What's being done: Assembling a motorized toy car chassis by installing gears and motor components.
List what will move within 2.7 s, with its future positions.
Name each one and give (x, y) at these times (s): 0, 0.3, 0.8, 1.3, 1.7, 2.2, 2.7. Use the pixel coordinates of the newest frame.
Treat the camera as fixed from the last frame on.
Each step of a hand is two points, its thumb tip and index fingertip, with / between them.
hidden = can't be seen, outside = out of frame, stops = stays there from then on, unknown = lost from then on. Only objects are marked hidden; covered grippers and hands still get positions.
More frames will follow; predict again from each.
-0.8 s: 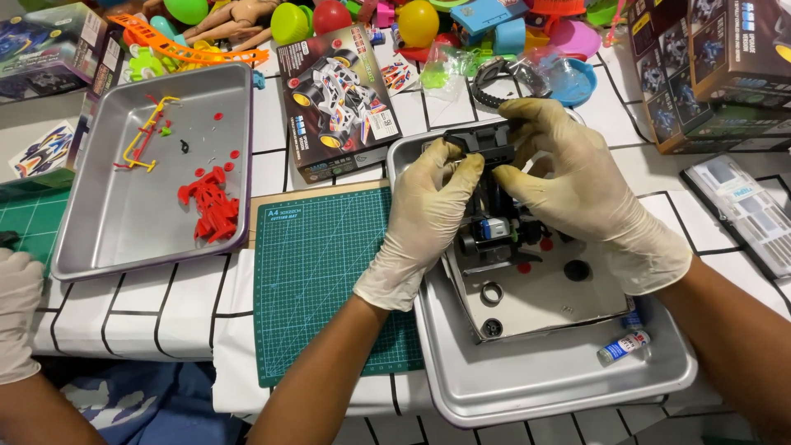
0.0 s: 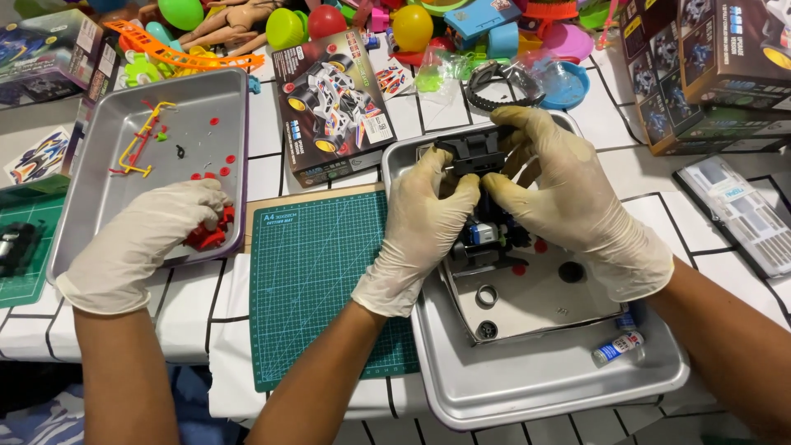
black toy car chassis with motor: (478, 201) (477, 202) (473, 204) (461, 184) (438, 171) stops
left hand: (469, 177)/(463, 187) (469, 181)/(466, 188) (463, 177)/(445, 195) (441, 160)/(426, 181) (420, 147)/(412, 149) (420, 148)/(411, 141) (423, 152)/(418, 145)
right hand: (494, 178)/(495, 120) (495, 172)/(502, 107) (490, 184)/(492, 102) (520, 125)/(533, 96) (509, 172)/(509, 170) (536, 230)/(541, 208) (530, 222)/(526, 207)

